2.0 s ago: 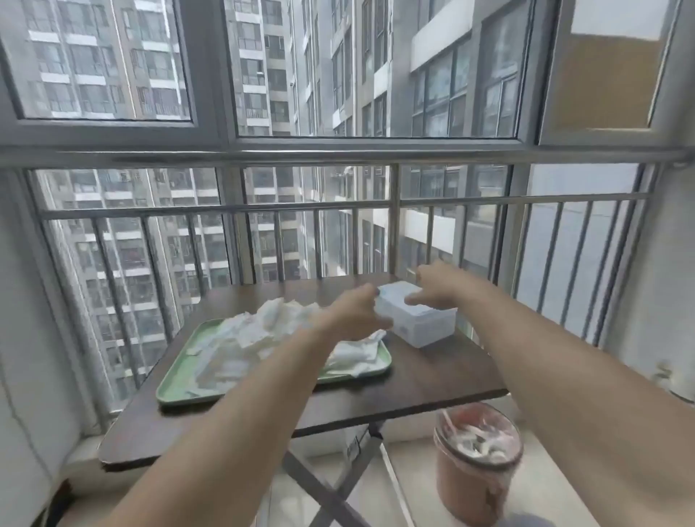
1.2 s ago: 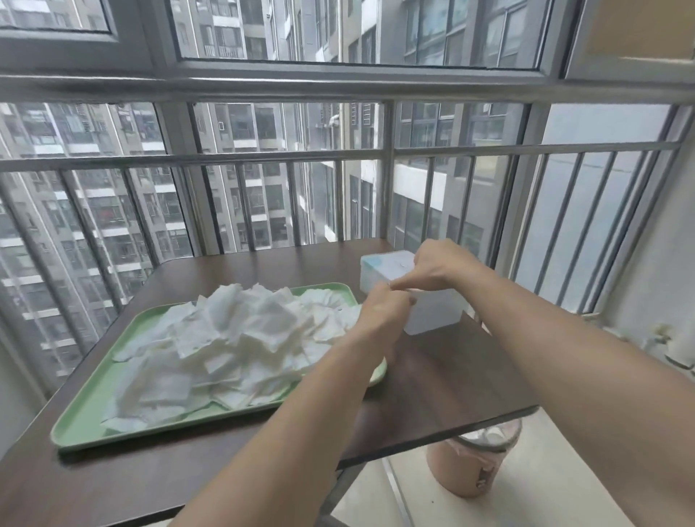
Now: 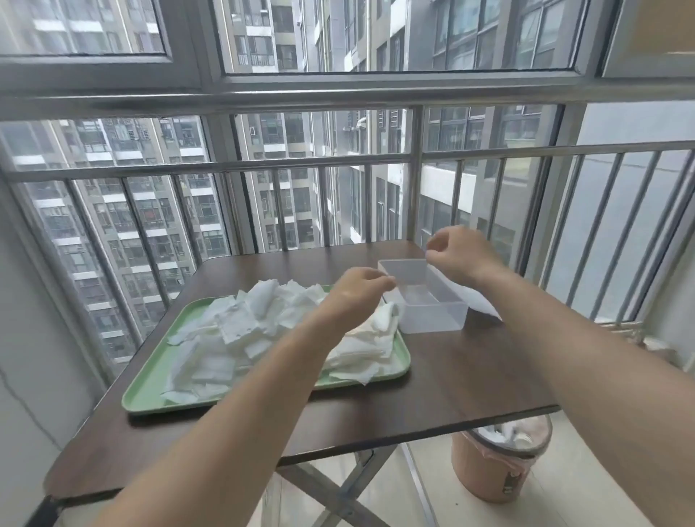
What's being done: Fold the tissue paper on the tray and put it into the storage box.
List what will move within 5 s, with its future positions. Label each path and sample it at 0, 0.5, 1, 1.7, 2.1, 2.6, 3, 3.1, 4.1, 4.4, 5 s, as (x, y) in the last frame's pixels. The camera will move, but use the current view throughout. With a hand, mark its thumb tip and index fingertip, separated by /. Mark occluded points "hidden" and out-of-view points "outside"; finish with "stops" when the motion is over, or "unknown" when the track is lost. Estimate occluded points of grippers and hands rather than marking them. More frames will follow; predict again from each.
white tissue squares: hidden (284, 274) (287, 267) (270, 263) (283, 266) (301, 276) (300, 268) (293, 263) (300, 274) (304, 277) (267, 256)
left hand: (392, 280)/(398, 287) (266, 278)/(287, 273) (277, 254)/(277, 251) (263, 257)/(268, 252) (278, 266)/(278, 259) (297, 271)/(298, 270) (299, 265)/(298, 262) (288, 263)/(288, 260) (292, 268)/(300, 259) (295, 263)/(310, 267) (266, 262)/(267, 250)
right hand: (428, 253)/(424, 252) (296, 268)/(289, 268) (279, 249)/(281, 250) (296, 314)/(299, 306) (313, 257)/(310, 253) (302, 275)/(303, 260) (301, 257)/(315, 260) (307, 263)/(313, 268) (312, 283)/(308, 261) (309, 281)/(319, 259) (306, 297)/(306, 283)

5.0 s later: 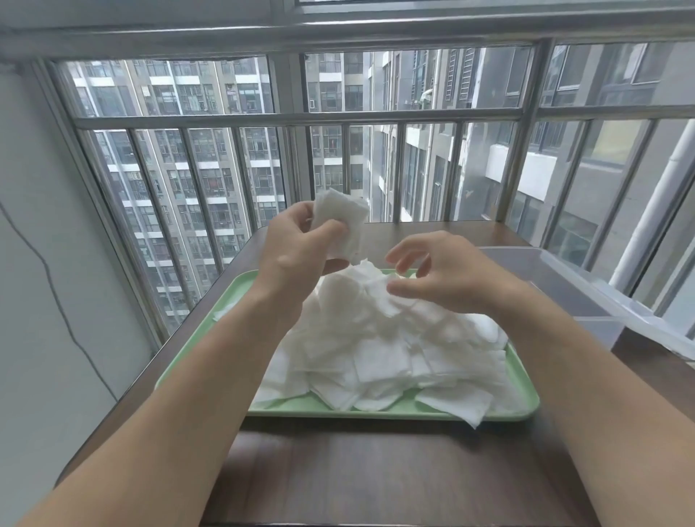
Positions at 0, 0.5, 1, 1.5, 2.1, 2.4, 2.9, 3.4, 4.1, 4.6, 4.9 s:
white tissue squares: (340, 224) (346, 229) (386, 244) (385, 244) (416, 254) (426, 266) (472, 292) (501, 281) (542, 247) (520, 262) (522, 267)
left hand: (339, 232)/(340, 215) (347, 238)/(346, 222) (392, 253)/(390, 236) (384, 251)/(388, 234) (406, 263)/(414, 243) (418, 275)/(419, 253) (471, 313)/(463, 278) (490, 306)/(516, 273) (524, 280)/(514, 255) (524, 293)/(524, 281) (525, 294)/(522, 284)
right hand: (386, 283)/(385, 264) (403, 239)/(408, 239) (404, 235)/(398, 213) (389, 226)/(413, 218) (472, 439)/(462, 405) (480, 374)/(484, 379) (494, 281)/(485, 278) (508, 268)/(511, 262) (555, 237)/(542, 230) (530, 253)/(516, 252) (543, 250)/(516, 240)

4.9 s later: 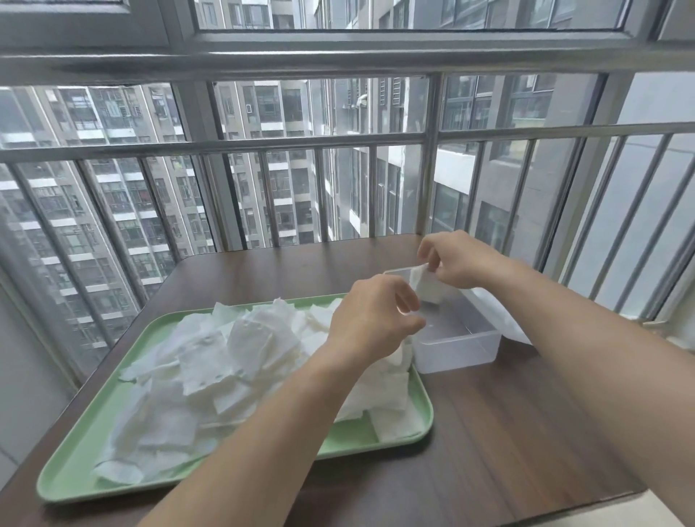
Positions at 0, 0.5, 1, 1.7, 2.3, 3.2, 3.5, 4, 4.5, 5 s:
white tissue squares: hidden hidden hidden hidden (238, 274) (201, 286) (195, 284) (204, 288) (220, 295) (234, 309)
left hand: (421, 318)/(418, 309) (414, 311)/(418, 312) (359, 273)/(364, 272) (259, 282)/(264, 281) (240, 268)/(242, 258) (211, 277)/(218, 268) (205, 275)/(211, 268) (208, 276)/(215, 272) (228, 287)/(219, 268) (240, 262)/(266, 292)
right hand: (443, 268)/(421, 261) (465, 265)/(445, 276) (389, 288)/(370, 290) (316, 302)/(327, 314) (281, 246)/(284, 262) (253, 298)/(248, 292) (241, 313)/(240, 311) (243, 322)/(244, 317) (278, 260)/(269, 270) (257, 269)/(269, 273)

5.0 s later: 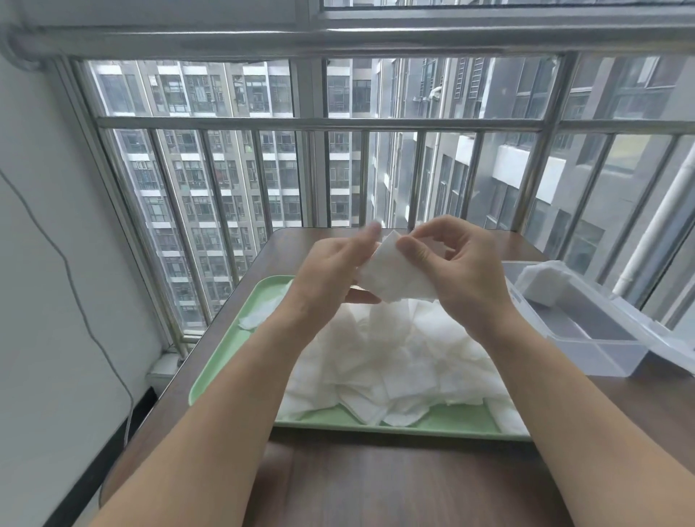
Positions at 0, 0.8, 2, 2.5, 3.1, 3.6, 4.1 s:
white tissue squares: (391, 269) (379, 251) (404, 256) (587, 280) (556, 289) stops
left hand: (381, 228)/(398, 262) (361, 244)/(367, 249) (401, 260)/(383, 233) (543, 281)/(541, 281) (561, 324)/(543, 293) (565, 312)/(541, 298) (380, 273)/(383, 267)
right hand: (396, 237)/(405, 243) (419, 242)/(417, 233) (400, 244)/(406, 241) (579, 265)/(574, 256) (549, 270)/(536, 267) (574, 264)/(561, 251) (414, 283)/(406, 272)

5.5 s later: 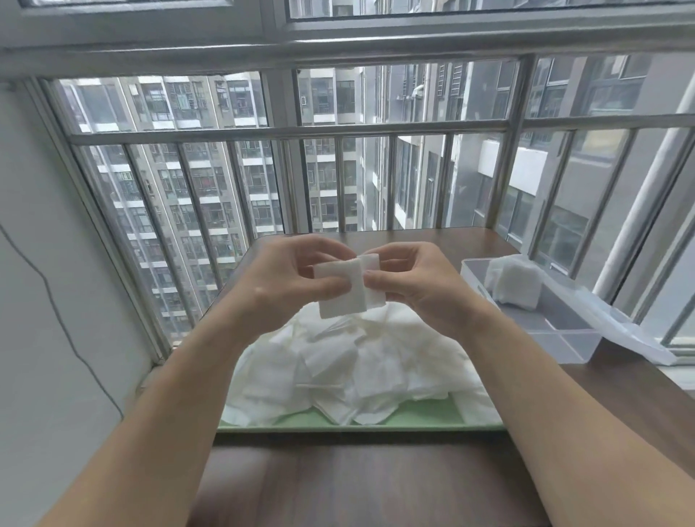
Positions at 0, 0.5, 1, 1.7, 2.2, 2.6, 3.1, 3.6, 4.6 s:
white tissue squares: (347, 286) (355, 284) (392, 259) (367, 274) (394, 252) (414, 250) (404, 259) (395, 268) (498, 252)
left hand: (354, 288)/(350, 260) (361, 284)/(350, 256) (340, 320)/(336, 294) (371, 271)/(354, 271) (377, 245)/(351, 265) (377, 303)/(371, 275) (390, 256)/(397, 241) (398, 264)/(388, 250) (457, 277)/(455, 269)
right hand: (363, 280)/(360, 266) (366, 259)/(352, 269) (392, 253)/(396, 251) (372, 273)/(374, 266) (399, 246)/(405, 243) (417, 242)/(423, 242) (412, 253)/(416, 249) (403, 257)/(402, 253) (499, 246)/(496, 239)

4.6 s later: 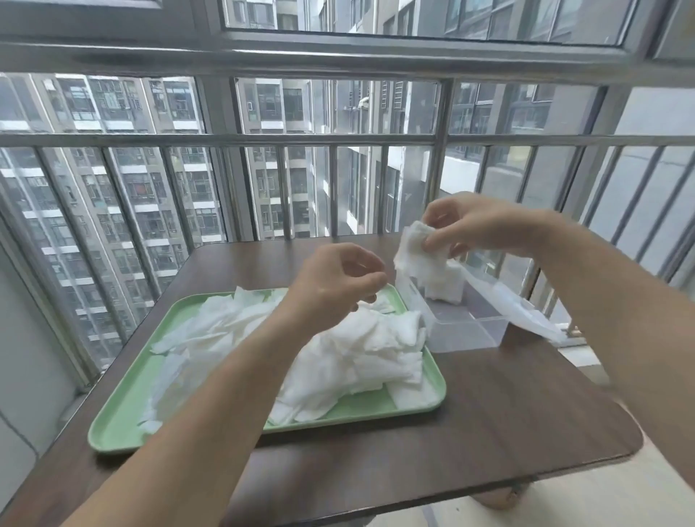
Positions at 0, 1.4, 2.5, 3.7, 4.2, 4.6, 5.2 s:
white tissue squares: (420, 252) (444, 288) stops
white tissue squares: hidden hidden (297, 289) (345, 245) (331, 261) (321, 274) (322, 273)
left hand: (385, 276)/(383, 269) (374, 288)/(369, 291) (297, 289)/(295, 289) (347, 316)/(358, 296) (304, 266)/(303, 255) (315, 271)/(306, 266) (309, 268)/(305, 258)
right hand: (422, 247)/(419, 241) (373, 258)/(372, 260) (313, 283)/(309, 283) (349, 252)/(353, 238) (335, 263)/(345, 251) (327, 268)/(325, 266) (335, 250)/(319, 259)

